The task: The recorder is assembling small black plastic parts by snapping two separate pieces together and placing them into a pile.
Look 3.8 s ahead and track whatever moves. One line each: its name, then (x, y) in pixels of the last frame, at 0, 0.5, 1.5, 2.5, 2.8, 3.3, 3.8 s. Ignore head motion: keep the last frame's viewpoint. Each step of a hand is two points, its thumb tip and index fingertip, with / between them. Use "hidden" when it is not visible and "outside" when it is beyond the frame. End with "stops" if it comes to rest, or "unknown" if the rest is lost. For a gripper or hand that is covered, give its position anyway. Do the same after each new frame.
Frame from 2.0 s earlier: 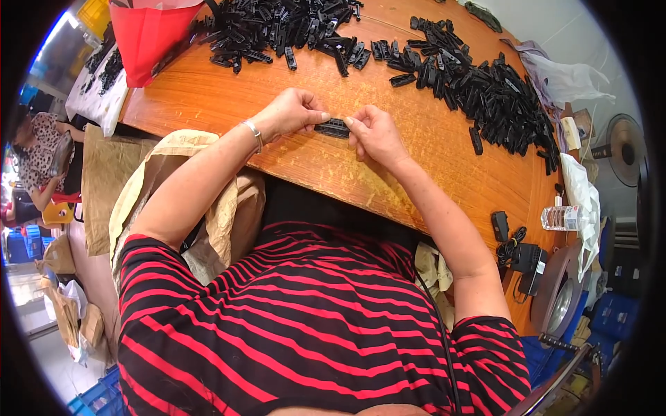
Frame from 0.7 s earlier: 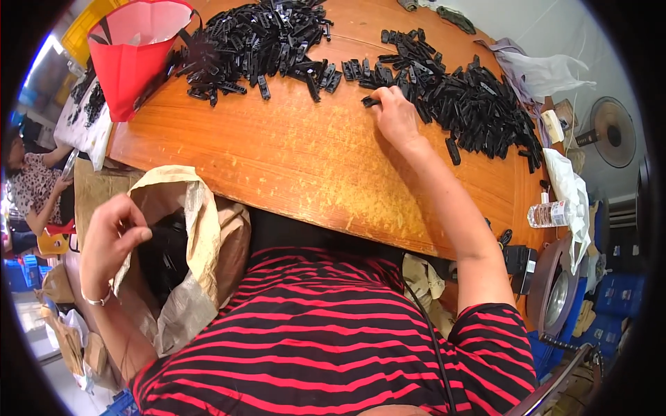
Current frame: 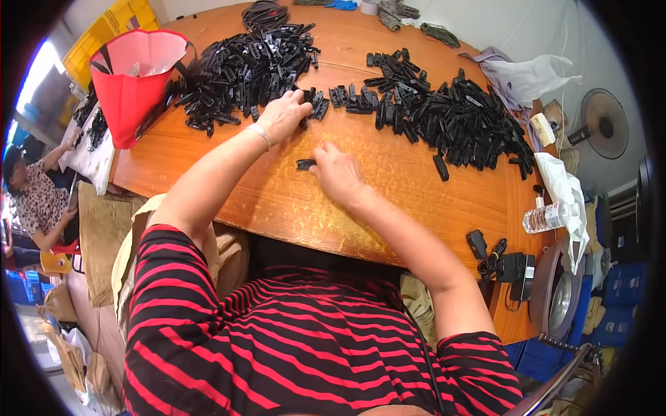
black plastic clip lever: (305, 116) (317, 139) (318, 161) hidden hidden hidden hidden
left hand: (299, 114)/(304, 111) (312, 139)/(307, 136) (311, 156)/(301, 157) (166, 268)/(161, 259) (175, 226)/(172, 216) (291, 103)/(286, 74) (305, 134)/(306, 110)
right hand: (314, 167)/(317, 158) (320, 136)/(325, 132) (324, 157)/(332, 161) (310, 160)/(314, 162) (334, 113)/(327, 103) (317, 115)/(308, 99) (335, 151)/(329, 132)

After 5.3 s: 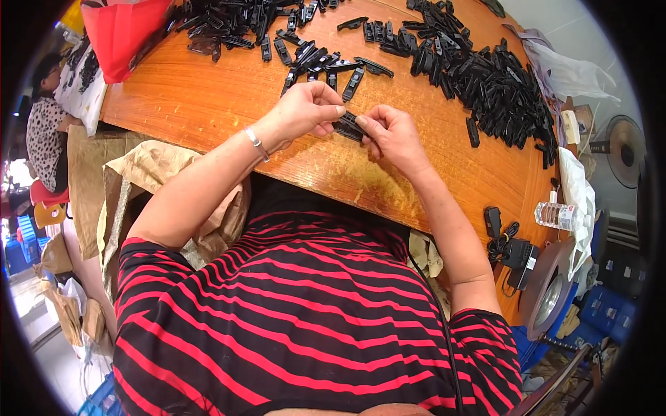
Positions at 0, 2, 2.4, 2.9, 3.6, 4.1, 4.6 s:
black plastic clip base: hidden (393, 53) (371, 119) (367, 128) (365, 129) (355, 145) (276, 131)
black plastic clip lever: (353, 84) (353, 84) (363, 88) (377, 95) (367, 122) (356, 140) (277, 121)
left hand: (344, 108)/(336, 108) (306, 91)/(296, 85) (354, 84)/(349, 73) (374, 100)/(370, 90) (360, 113)/(351, 108) (345, 132)/(333, 128) (251, 121)/(236, 120)
right hand: (357, 118)/(360, 125) (402, 58)/(407, 55) (380, 129)/(383, 118) (391, 106)/(383, 112) (378, 123)/(383, 127) (364, 139)/(377, 141) (390, 118)/(393, 121)

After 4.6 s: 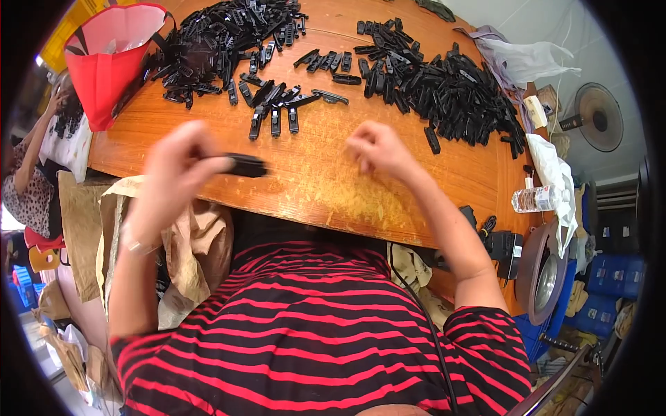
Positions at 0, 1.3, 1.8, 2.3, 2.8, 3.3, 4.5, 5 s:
black plastic clip base: hidden (324, 165) (324, 165) (324, 165) (324, 165) (323, 168) (153, 250) hidden
black plastic clip lever: (303, 101) (305, 97) (308, 131) (325, 139) (327, 155) (324, 162) (150, 242) hidden
black plastic clip base: hidden (385, 118) (385, 118) (385, 118) (385, 118) (385, 118) (386, 118) (335, 150)
left hand: (221, 163)/(207, 163) (292, 121)/(294, 115) (299, 134)/(297, 130) (320, 141)/(319, 132) (318, 153)/(313, 147) (316, 158)/(306, 161) (138, 254)/(138, 248) (256, 120)/(248, 108)
right hand: (349, 142)/(353, 144) (335, 158)/(336, 154) (340, 151)/(340, 145) (334, 141)/(332, 130) (338, 151)/(343, 154) (332, 158)/(344, 162) (396, 120)/(395, 110) (336, 157)/(344, 145)

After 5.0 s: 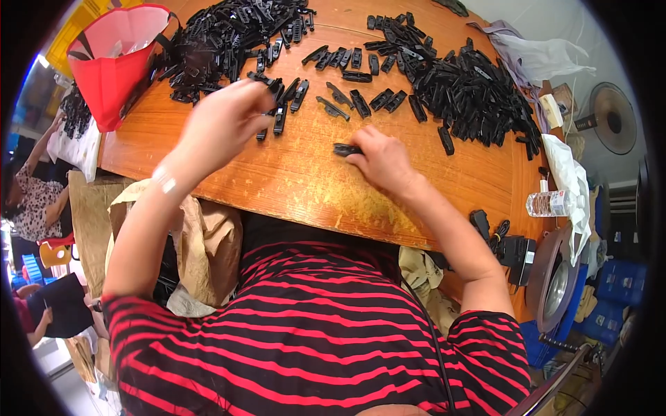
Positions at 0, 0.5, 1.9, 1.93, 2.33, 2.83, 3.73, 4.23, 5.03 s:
black plastic clip base: (348, 150) (332, 153) (343, 155) (342, 157) (342, 162) (306, 178) hidden hidden hidden
black plastic clip lever: (333, 108) (343, 114) (341, 149) (341, 151) (338, 154) (305, 174) hidden hidden hidden
black plastic clip base: (360, 103) (360, 103) (360, 103) (360, 103) (360, 103) (360, 103) (363, 100) (312, 170) (318, 174)
black plastic clip lever: (280, 121) (280, 121) (280, 121) (280, 121) (280, 121) (280, 121) (280, 121) (290, 109) (320, 166)
left hand: (265, 120)/(258, 108) (323, 115)/(321, 107) (337, 144)/(326, 140) (337, 144)/(325, 140) (345, 156)/(339, 158) (308, 182)/(303, 177) (219, 140)/(211, 139) (289, 117)/(280, 110) (311, 160)/(305, 161)
right hand: (349, 157)/(358, 145) (351, 124)/(357, 120) (351, 146)/(362, 147) (350, 148)/(361, 148) (351, 153)/(355, 157) (315, 175)/(317, 173) (365, 105)/(369, 95) (319, 174)/(319, 163) (331, 161)/(336, 166)

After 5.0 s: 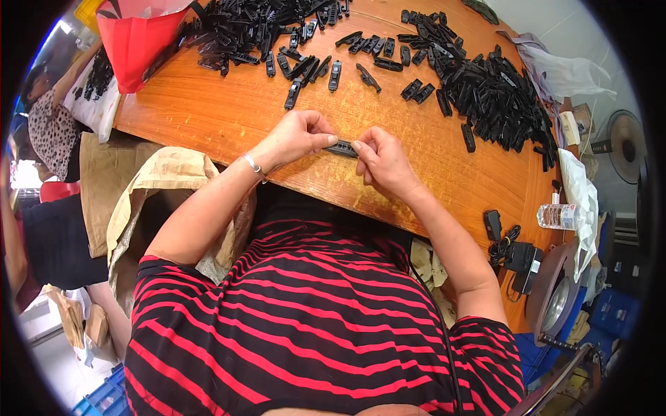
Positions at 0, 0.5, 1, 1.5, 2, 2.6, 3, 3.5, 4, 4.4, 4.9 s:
black plastic clip base: (341, 152) (340, 152) (329, 160) hidden hidden hidden hidden hidden hidden hidden hidden
black plastic clip lever: (343, 146) (341, 146) (331, 154) hidden hidden hidden hidden hidden hidden hidden hidden
black plastic clip base: (424, 93) (424, 93) (424, 93) (421, 97) (403, 118) (356, 138) (356, 138) (357, 142) (359, 143) (208, 153) hidden
black plastic clip lever: (368, 78) (368, 78) (368, 78) (368, 78) (368, 78) (370, 88) (363, 129) (359, 137) (360, 137) (209, 145) hidden
black plastic clip base: (411, 89) (411, 89) (411, 89) (411, 89) (411, 89) (411, 89) (411, 89) (411, 89) (411, 89) (411, 89) (397, 91)
left hand: (335, 138)/(328, 139) (333, 140)/(322, 139) (313, 146)/(304, 142) (153, 220)/(148, 216) (342, 79)/(354, 69) (384, 81)/(366, 71) (359, 113)/(352, 112) (352, 129)/(343, 129) (349, 134)/(337, 131) (189, 153)/(177, 147) (261, 96)/(252, 90)
right hand: (354, 142)/(359, 148) (350, 144)/(360, 147) (353, 148)/(364, 154) (418, 92)/(425, 89) (406, 120)/(405, 118) (371, 113)/(380, 106) (374, 129)/(374, 133) (369, 134)/(375, 139) (366, 138)/(378, 142) (406, 98)/(416, 101) (396, 99)/(399, 87)

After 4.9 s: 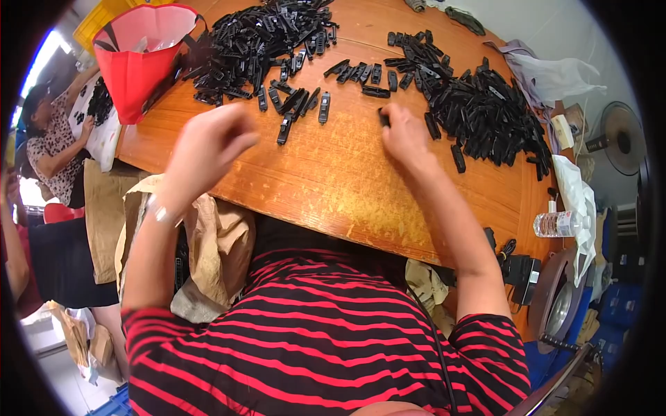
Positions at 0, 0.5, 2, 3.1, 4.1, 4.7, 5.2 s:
black plastic clip base: (384, 118) (333, 165) (339, 168) hidden hidden hidden hidden
black plastic clip lever: (324, 107) (334, 101) (340, 163) hidden hidden hidden hidden
black plastic clip base: (432, 126) (432, 126) (432, 126) (335, 136) (323, 155) (329, 157) (332, 159)
black plastic clip lever: (284, 129) (284, 129) (284, 129) (284, 129) (322, 131) (330, 151) (333, 153)
left hand: (251, 137)/(242, 131) (329, 108)/(324, 98) (331, 155)/(317, 152) (240, 133)/(230, 135) (318, 133)/(316, 127) (324, 145)/(318, 145) (324, 152)/(315, 148)
right hand: (385, 124)/(387, 113) (344, 158)/(348, 146) (349, 162)/(359, 165) (344, 143)/(350, 137) (334, 134)/(333, 141) (337, 148)/(347, 152) (340, 149)/(353, 149)

